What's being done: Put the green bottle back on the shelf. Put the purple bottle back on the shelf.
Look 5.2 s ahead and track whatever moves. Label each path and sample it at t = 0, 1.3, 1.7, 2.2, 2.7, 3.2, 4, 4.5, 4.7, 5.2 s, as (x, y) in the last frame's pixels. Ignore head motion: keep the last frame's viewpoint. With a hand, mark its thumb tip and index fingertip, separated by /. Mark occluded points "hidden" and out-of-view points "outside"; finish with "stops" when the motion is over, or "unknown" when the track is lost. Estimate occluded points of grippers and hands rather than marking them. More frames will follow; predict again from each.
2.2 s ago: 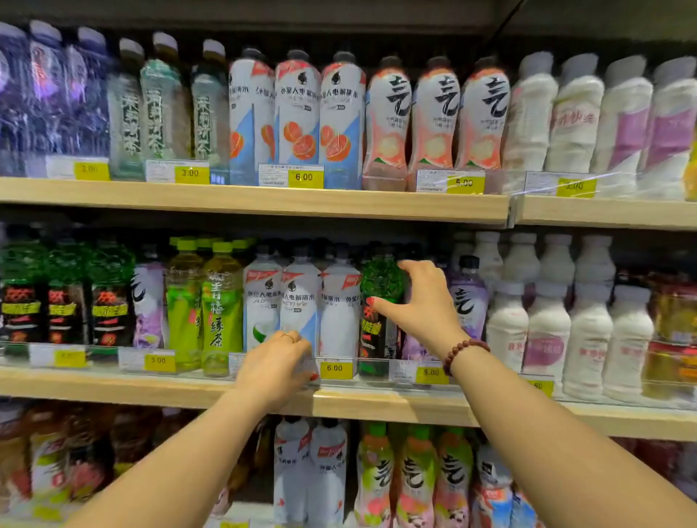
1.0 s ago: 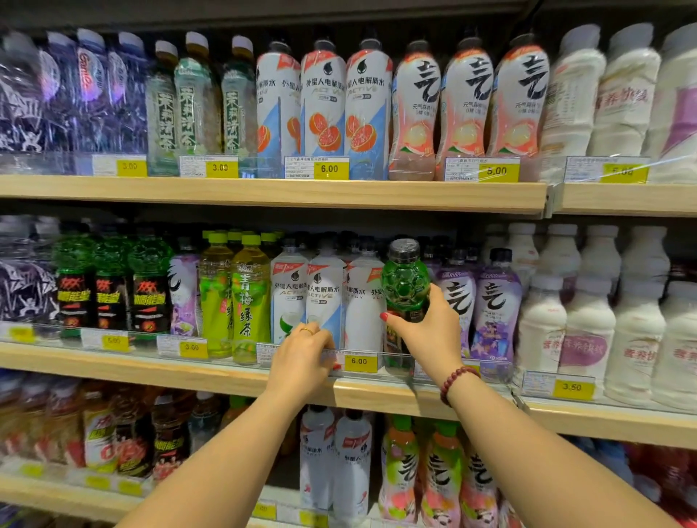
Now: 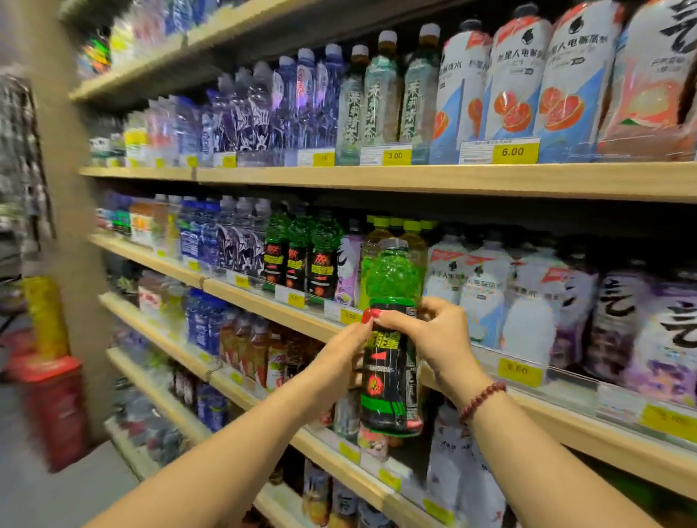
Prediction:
green energy drink bottle with black label: (392, 337) (281, 242) (290, 237) (307, 245) (326, 254) (326, 257) stops
purple and white sparkling water bottle: (348, 269) (348, 269) (348, 269) (348, 269) (348, 269) (348, 269) (348, 269) (348, 269) (348, 269) (334, 265)
left hand: (379, 318)/(391, 325) (301, 260)/(277, 241) (308, 261)/(285, 236) (325, 263)/(300, 240) (333, 274)/(317, 258) (326, 277)/(316, 258) (318, 293)/(311, 296) (312, 298)/(306, 296) stops
right hand: (372, 319)/(386, 310) (349, 313)/(359, 316) (350, 316)/(358, 315) (350, 315)/(356, 314) (350, 319)/(356, 316) (351, 318)/(358, 315) (350, 312)/(352, 309) (327, 232)/(347, 211) (332, 233)/(359, 214) (321, 247)/(335, 211)

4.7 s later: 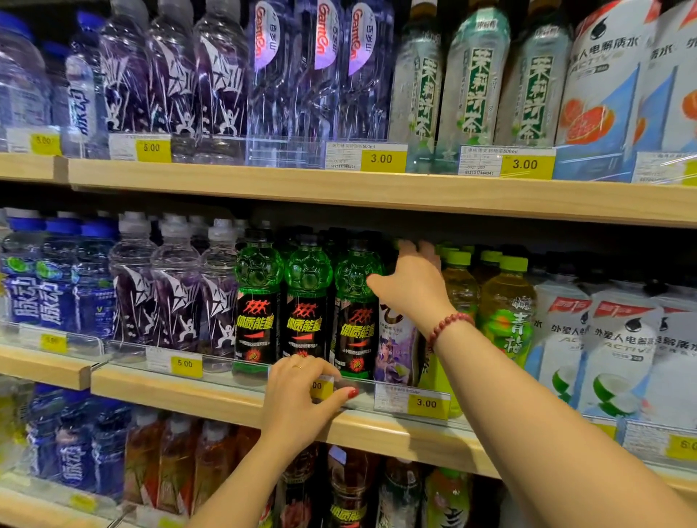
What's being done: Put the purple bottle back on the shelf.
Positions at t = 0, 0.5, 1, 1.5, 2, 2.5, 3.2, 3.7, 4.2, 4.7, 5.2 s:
purple and white sparkling water bottle: (396, 334) (394, 327) (383, 323) (424, 302) (546, 382) outside outside outside outside outside outside
left hand: (354, 386)/(339, 381) (356, 387)/(339, 382) (356, 387)/(339, 383) (353, 385)/(337, 383) (370, 380)/(361, 369) outside outside outside outside outside outside
right hand: (370, 274)/(398, 243) (374, 301)/(394, 243) (361, 337)/(394, 291) (408, 296)/(425, 273) (540, 350)/(542, 354) outside outside outside outside stops

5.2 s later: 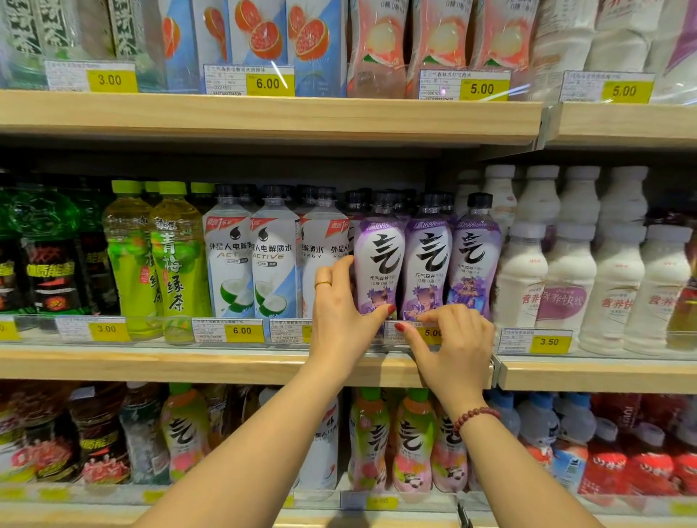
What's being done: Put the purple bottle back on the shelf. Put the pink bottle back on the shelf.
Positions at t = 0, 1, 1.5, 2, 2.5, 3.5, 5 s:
purple and white sparkling water bottle: (379, 267) (341, 326) stops
pink and green bottle with green cap: (184, 433) (184, 433) (184, 433) (184, 433) (184, 433) (190, 427) (405, 498)
left hand: (388, 304)/(356, 257) (324, 319)/(311, 316) (179, 415)/(172, 395) (72, 490)/(79, 458) (111, 501)/(120, 460) (132, 485)/(126, 487) outside/(304, 504)
right hand: (403, 321)/(423, 320) (399, 317)/(418, 316) (268, 420)/(280, 407) (164, 473)/(186, 445) (154, 464)/(201, 438) (166, 450)/(199, 440) (380, 504)/(401, 502)

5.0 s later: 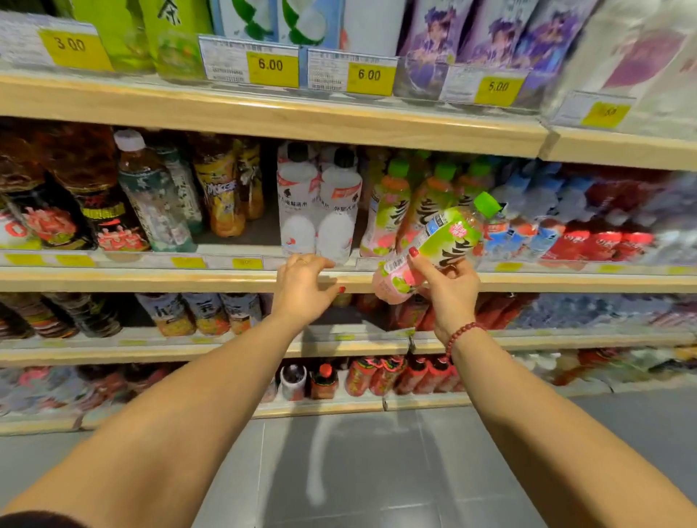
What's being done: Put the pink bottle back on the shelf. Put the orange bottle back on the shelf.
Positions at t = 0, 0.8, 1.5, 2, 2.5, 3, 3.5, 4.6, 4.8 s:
pink and green bottle with green cap: (436, 248) (419, 214) (402, 204) (392, 206) (386, 208) (387, 208) (380, 216) stops
left hand: (340, 283)/(332, 263) (339, 260)/(339, 254) (338, 259)/(338, 256) (338, 260)/(337, 258) (338, 259)/(337, 257) (337, 259)/(339, 252) (316, 278)/(312, 259) (5, 323)/(0, 290) outside
right hand: (409, 255)/(426, 254) (396, 225)/(415, 221) (379, 212)/(401, 209) (369, 223)/(389, 224) (367, 222)/(390, 235) (366, 235)/(392, 234) (345, 265)/(365, 248) (107, 277)/(149, 249) (88, 264)/(132, 234)

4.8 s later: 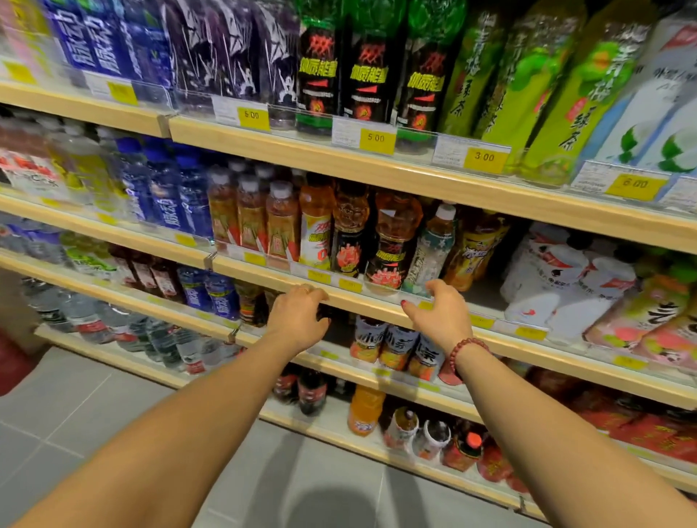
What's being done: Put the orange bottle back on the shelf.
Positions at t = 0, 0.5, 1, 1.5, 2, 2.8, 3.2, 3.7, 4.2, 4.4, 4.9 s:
large orange drink bottle with black label: (392, 243) (392, 243) (387, 243) (383, 240) (381, 243) (366, 299) (333, 352) (330, 363) (327, 356) (328, 346) (327, 328)
left hand: (330, 316)/(325, 291) (334, 283)/(332, 261) (327, 286)/(329, 268) (323, 280)/(331, 268) (322, 278)/(331, 266) (300, 288)/(302, 277) (281, 341)/(290, 319) (293, 352)/(295, 334) (303, 340)/(294, 340) stops
right hand: (403, 299)/(424, 281) (384, 241)/(410, 236) (376, 226)/(402, 227) (368, 230)/(409, 214) (355, 252)/(386, 226) (347, 299)/(371, 282) (318, 348)/(335, 337) (320, 358)/(332, 350) (320, 346)/(330, 340) (321, 332)/(331, 329) (318, 311)/(341, 317)

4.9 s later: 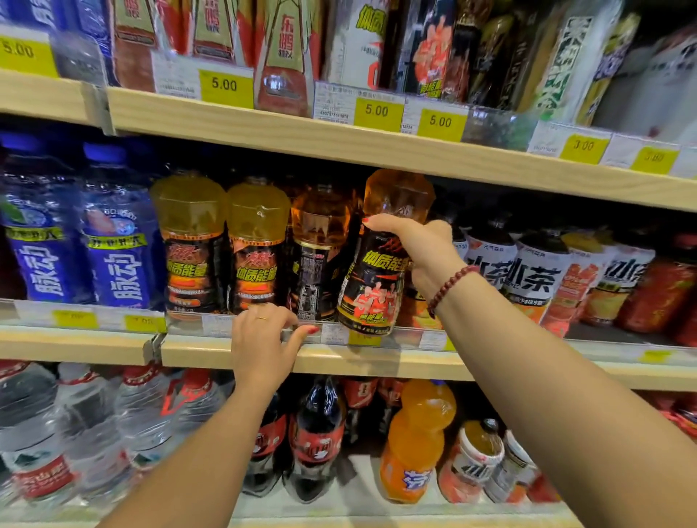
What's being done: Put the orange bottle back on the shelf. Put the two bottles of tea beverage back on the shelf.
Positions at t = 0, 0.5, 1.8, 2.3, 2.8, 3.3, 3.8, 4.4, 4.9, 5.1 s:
large orange drink bottle with black label: (383, 253) (375, 259) (374, 261) (370, 279) stops
amber iced tea bottle with white and pink label: (470, 462) (470, 462) (470, 462) (470, 462) (470, 462) (470, 462) (470, 462) (467, 456) (475, 454) (496, 446)
dark iced tea bottle with white label: (512, 470) (512, 470) (512, 470) (512, 470) (512, 470) (512, 470) (512, 470) (528, 460) (540, 464) (562, 472)
left hand: (308, 327)/(294, 330) (308, 329)/(294, 330) (309, 325)/(294, 325) (310, 321)/(291, 319) (427, 389)/(409, 368) (503, 480)/(486, 442) (499, 472)/(466, 415) (499, 466)/(472, 429) (507, 456)/(481, 419) (535, 459)/(504, 409)
right hand: (365, 217)/(409, 223) (348, 241)/(368, 242) (357, 288)/(382, 300) (376, 310)/(396, 283) (532, 439)/(530, 416) (556, 471)/(549, 430) (522, 480)/(518, 436) (522, 449)/(525, 434) (530, 454)/(532, 421) (558, 436)/(559, 408)

